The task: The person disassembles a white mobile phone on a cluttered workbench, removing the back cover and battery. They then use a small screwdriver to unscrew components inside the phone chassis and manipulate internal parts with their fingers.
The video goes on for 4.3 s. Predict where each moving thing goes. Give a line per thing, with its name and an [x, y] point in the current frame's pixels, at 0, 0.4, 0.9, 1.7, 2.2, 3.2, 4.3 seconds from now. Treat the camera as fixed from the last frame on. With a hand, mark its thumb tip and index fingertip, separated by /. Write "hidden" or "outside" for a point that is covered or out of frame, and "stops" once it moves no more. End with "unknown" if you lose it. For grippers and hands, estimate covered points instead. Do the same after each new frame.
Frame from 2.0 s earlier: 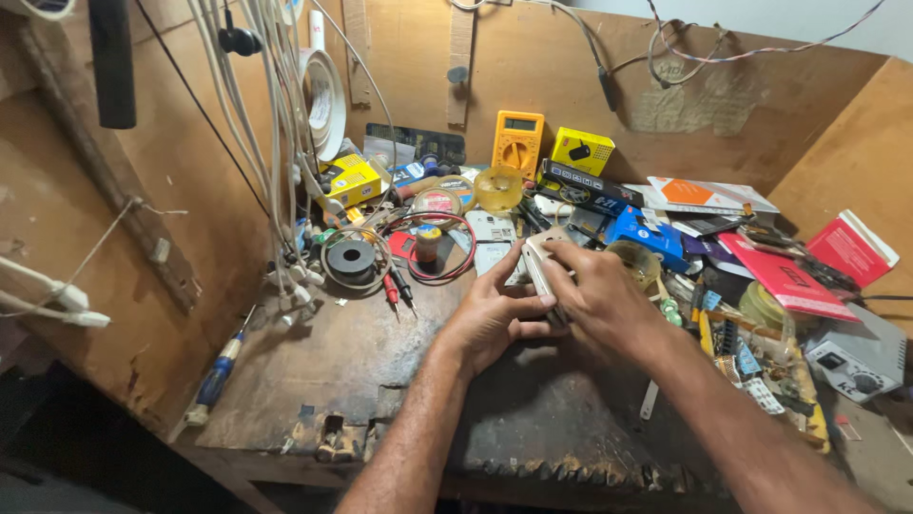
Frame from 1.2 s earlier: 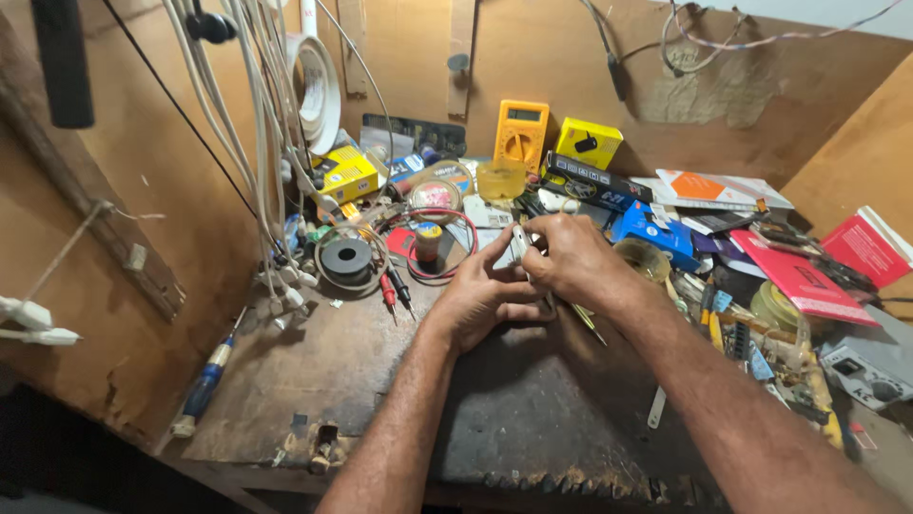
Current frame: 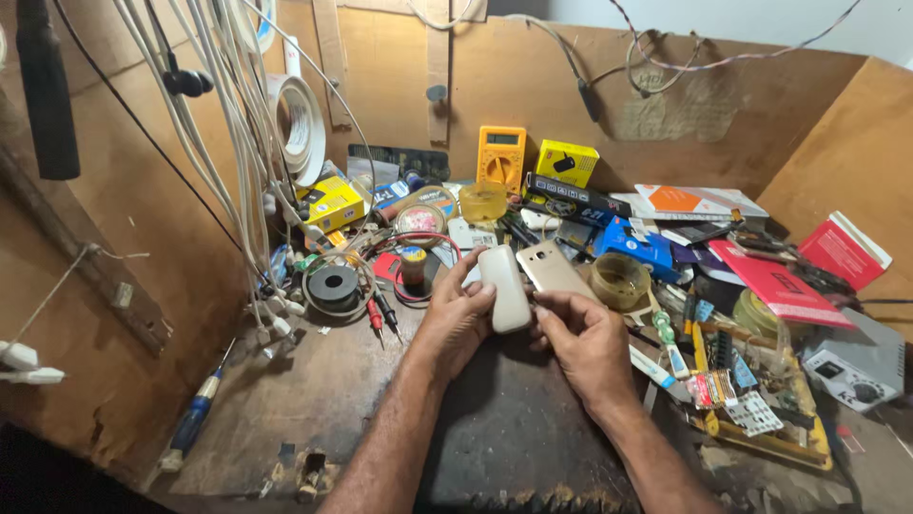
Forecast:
white phone back cover: [505, 288] [505, 290] [507, 293] [507, 284] [509, 285] [524, 276] [513, 349]
left hand: [495, 286]/[486, 247] [494, 288]/[486, 245] [506, 300]/[494, 249] [529, 327]/[496, 251] [525, 327]/[499, 255] [485, 269]/[508, 259] [465, 259]/[477, 231]
right hand: [538, 313]/[532, 296] [532, 320]/[525, 304] [534, 314]/[526, 303] [526, 275]/[524, 247] [527, 267]/[518, 251] [521, 275]/[535, 271] [533, 283]/[532, 274]

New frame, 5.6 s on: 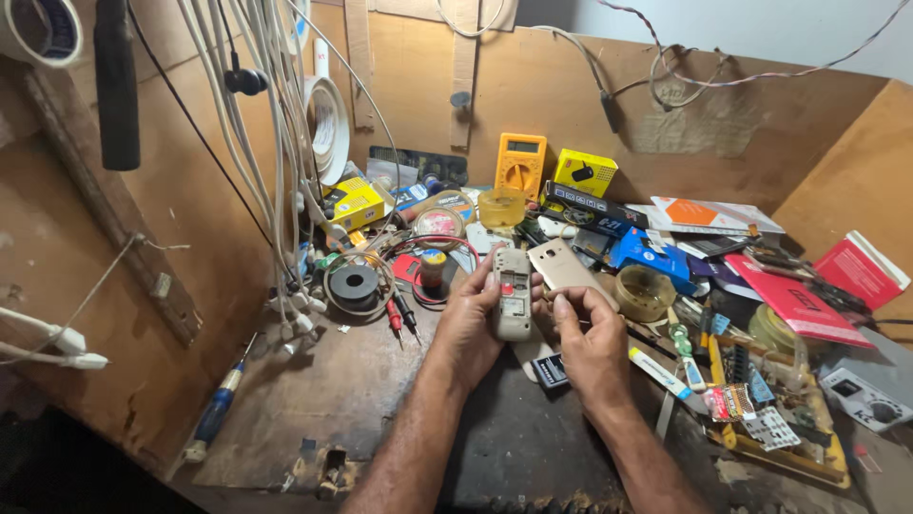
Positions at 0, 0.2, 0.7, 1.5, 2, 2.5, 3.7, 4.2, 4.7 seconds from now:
white mobile phone body: [512, 296] [514, 295] [505, 289] [507, 291] [517, 294] [518, 297] [459, 312] [457, 313] [408, 264]
white phone back cover: [532, 357] [532, 357] [532, 357] [532, 357] [532, 357] [532, 357] [532, 357] [519, 343] [466, 339]
phone battery: [551, 371] [551, 371] [551, 371] [551, 371] [551, 371] [551, 371] [559, 347] hidden hidden
red SIM card: [508, 288] [510, 290] [508, 294] [504, 301] hidden hidden [492, 284] [492, 288] [461, 228]
left hand: [497, 275]/[503, 243] [502, 278]/[508, 246] [494, 279]/[500, 246] [496, 283]/[501, 252] [507, 283]/[513, 254] [505, 282]/[513, 253] [488, 287]/[460, 276] [487, 290]/[460, 277] [456, 237]/[415, 225]
right hand: [557, 298]/[550, 299] [555, 300]/[555, 292] [500, 336]/[506, 284] [553, 309]/[560, 302] [516, 314]/[524, 294] [521, 313]/[531, 305] [551, 341]/[551, 334] [506, 353]/[554, 342] [456, 352]/[467, 334]

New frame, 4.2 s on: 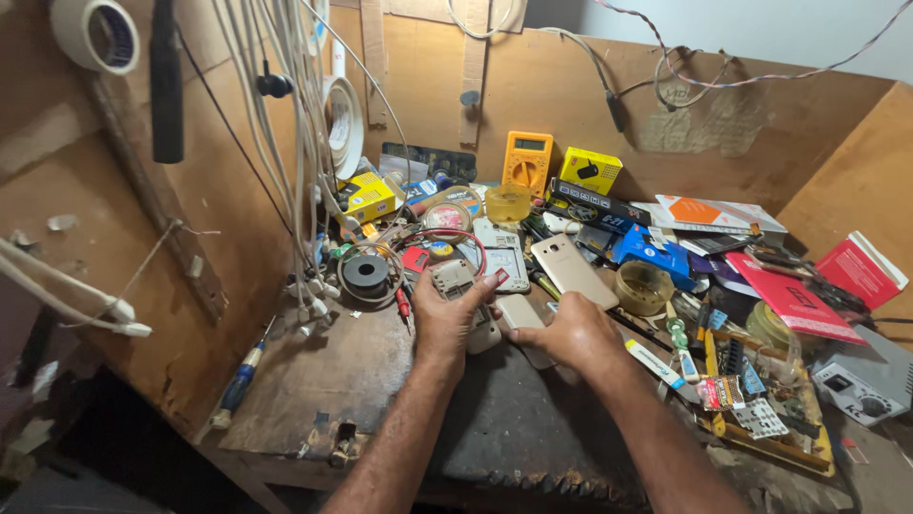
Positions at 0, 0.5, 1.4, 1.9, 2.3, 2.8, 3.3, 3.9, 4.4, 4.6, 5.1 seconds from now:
white mobile phone body: [465, 300] [420, 251] [348, 290] [497, 331] [528, 335] stops
white phone back cover: [524, 328] [473, 321] [384, 333] [392, 329] stops
red SIM card: [499, 277] [470, 218] [403, 298] [374, 332] stops
small yellow-green screwdriver: [548, 286] [548, 286] [548, 286] [548, 286] [548, 286] [561, 282] [573, 263] [588, 247] [580, 241] [576, 243] [570, 248]
left hand: [493, 279]/[469, 266] [465, 225]/[426, 215] [360, 313]/[341, 282] [503, 316]/[512, 296] [542, 320]/[549, 299] [535, 318]/[528, 281] [510, 291]/[526, 278] [526, 328]/[532, 282] stops
right hand: [511, 340]/[559, 331] [464, 336]/[474, 319] [400, 346]/[392, 305] [563, 299]/[565, 289] [569, 301]/[582, 297] [580, 301]/[588, 296] [591, 291]/[590, 279] [573, 265]/[604, 232] [558, 265]/[616, 207] [554, 273]/[598, 217] [554, 273]/[595, 217]

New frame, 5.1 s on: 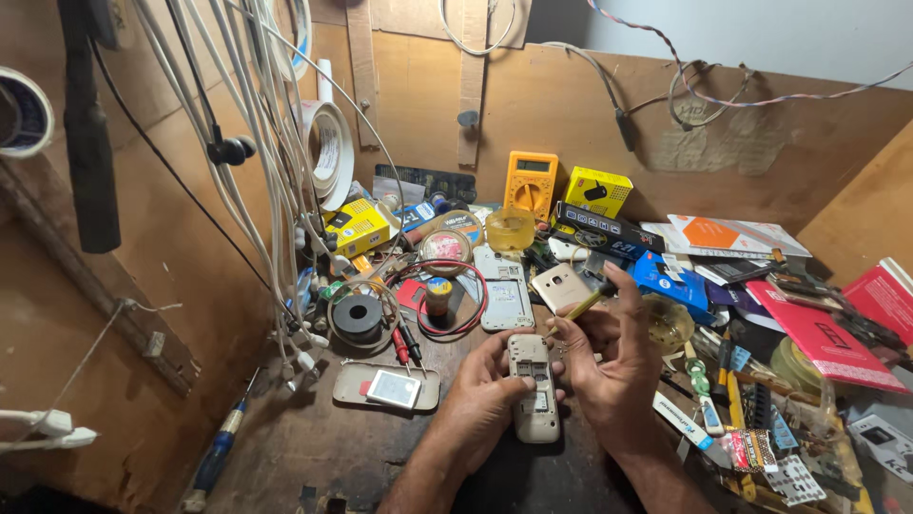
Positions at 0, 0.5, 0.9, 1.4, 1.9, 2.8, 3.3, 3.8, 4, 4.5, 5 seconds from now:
small yellow-green screwdriver: [579, 308] [573, 310] [576, 314] [574, 308] [566, 314] [571, 312] [581, 313] [552, 314] [544, 311] [544, 308] [540, 314]
left hand: [532, 389]/[539, 334] [534, 390]/[543, 342] [534, 396]/[546, 343] [530, 395]/[540, 341] [532, 394]/[540, 341] [529, 393]/[540, 344] [530, 394]/[538, 338] [535, 391]/[542, 355] [535, 386]/[540, 354] [538, 374]/[542, 360] [537, 377]/[549, 358]
right hand: [561, 327]/[606, 268] [546, 330]/[588, 274] [554, 327]/[593, 272] [559, 308]/[591, 259] [567, 306]/[584, 266] [563, 304]/[591, 256] [574, 310]/[613, 258] [539, 321]/[570, 269] [532, 322]/[557, 274] [523, 316]/[556, 266] [521, 322]/[556, 266]

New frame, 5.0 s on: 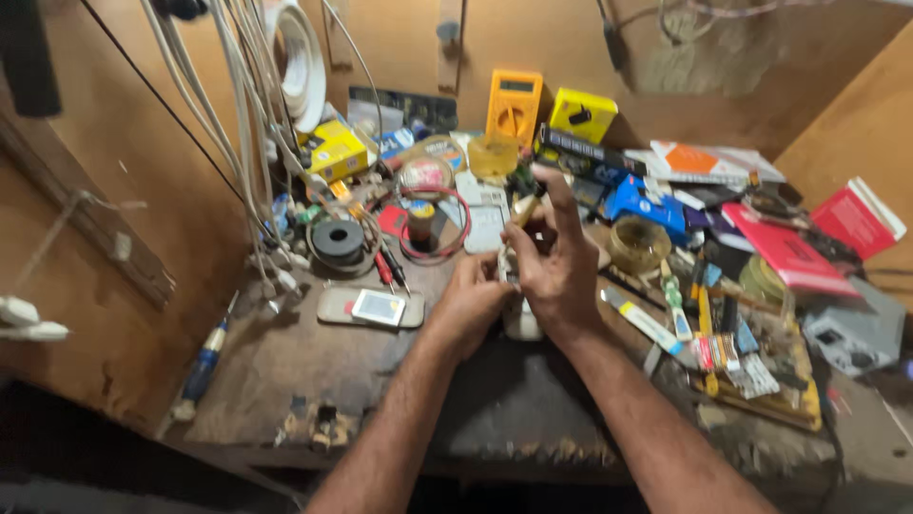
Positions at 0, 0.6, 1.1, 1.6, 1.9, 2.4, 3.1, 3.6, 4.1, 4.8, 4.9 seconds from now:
white mobile phone body: [518, 297] [523, 298] [523, 297] [521, 291] [517, 284] stops
small yellow-green screwdriver: [524, 217] [534, 218] [524, 210] [525, 207] [514, 199] [515, 191] [517, 203] [518, 197] [522, 193] [536, 209] [533, 209]
left hand: [520, 288]/[531, 270] [523, 292]/[530, 276] [518, 293]/[533, 270] [519, 285]/[527, 261] [518, 271]/[526, 250] [514, 250]/[523, 248] [522, 276]/[530, 260] [517, 276]/[525, 254] stops
right hand: [505, 230]/[540, 168] [510, 234]/[549, 176] [516, 220]/[540, 166] [520, 204]/[534, 150] [506, 195]/[523, 146] [509, 193]/[524, 141] [501, 196]/[520, 146] [516, 195]/[527, 143] [509, 205]/[531, 140] [522, 221]/[553, 168] [517, 224]/[548, 170]

